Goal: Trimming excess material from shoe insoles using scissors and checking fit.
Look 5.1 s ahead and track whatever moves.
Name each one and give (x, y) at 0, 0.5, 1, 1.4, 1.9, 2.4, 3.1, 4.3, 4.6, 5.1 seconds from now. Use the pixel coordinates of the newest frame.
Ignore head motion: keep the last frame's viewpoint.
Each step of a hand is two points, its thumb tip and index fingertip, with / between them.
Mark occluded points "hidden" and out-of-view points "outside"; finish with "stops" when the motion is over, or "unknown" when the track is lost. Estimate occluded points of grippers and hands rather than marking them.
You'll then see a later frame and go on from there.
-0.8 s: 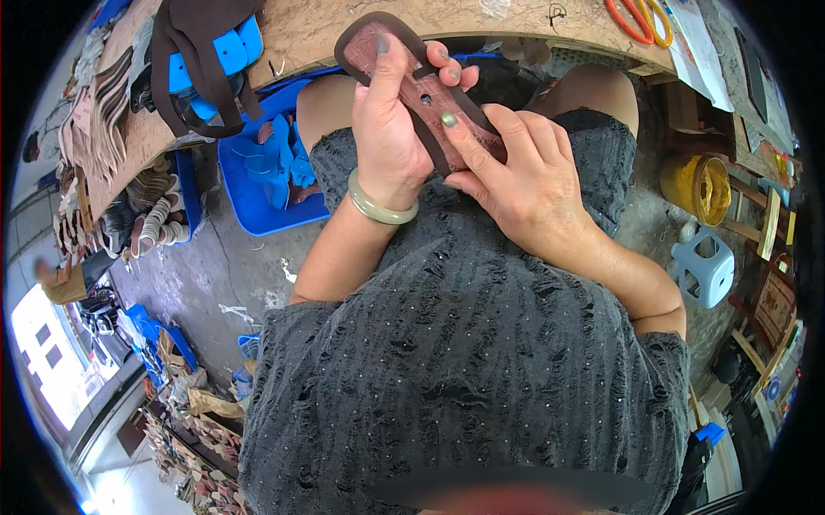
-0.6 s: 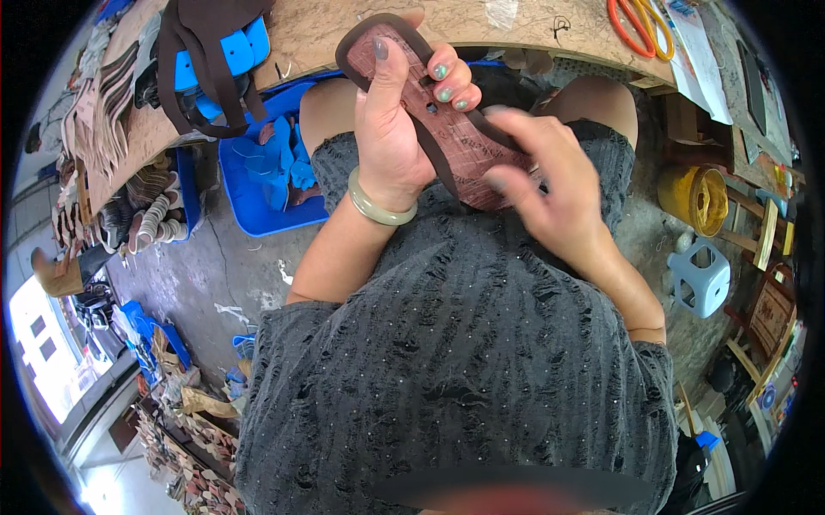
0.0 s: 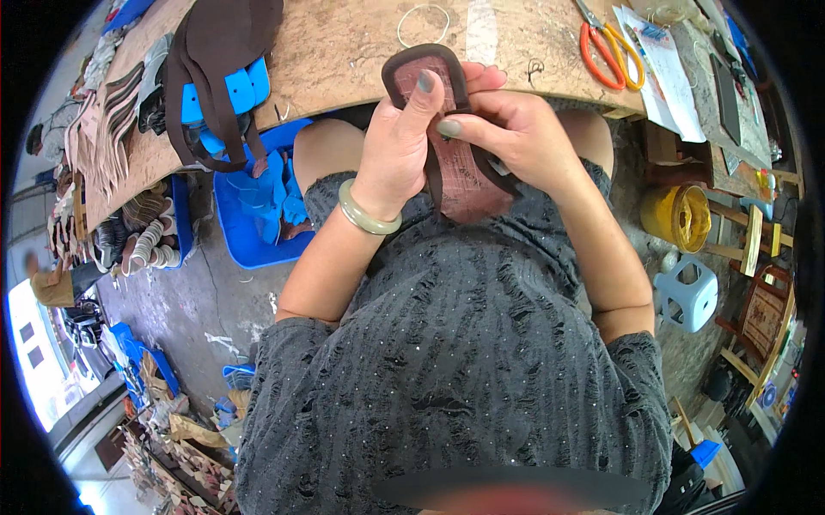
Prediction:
brown insole with blue heel patch: (451, 144) (468, 128) (554, 136) outside outside outside (481, 33) (499, 101) (498, 87) outside
left hand: (423, 67)/(473, 67) (425, 28)/(493, 61) (401, 63)/(512, 77) outside outside outside (461, 39)/(509, 56) (469, 41)/(477, 32) (467, 10)/(470, 3) (308, 28)/(308, 27)
right hand: (454, 113)/(455, 113) (458, 69)/(442, 42) (597, 97)/(554, 44) (477, 181)/(460, 134) (471, 88)/(456, 97) (474, 89)/(474, 67) (541, 96)/(535, 80) (549, 62)/(540, 53) (530, 78)/(532, 43) (444, 46)/outside

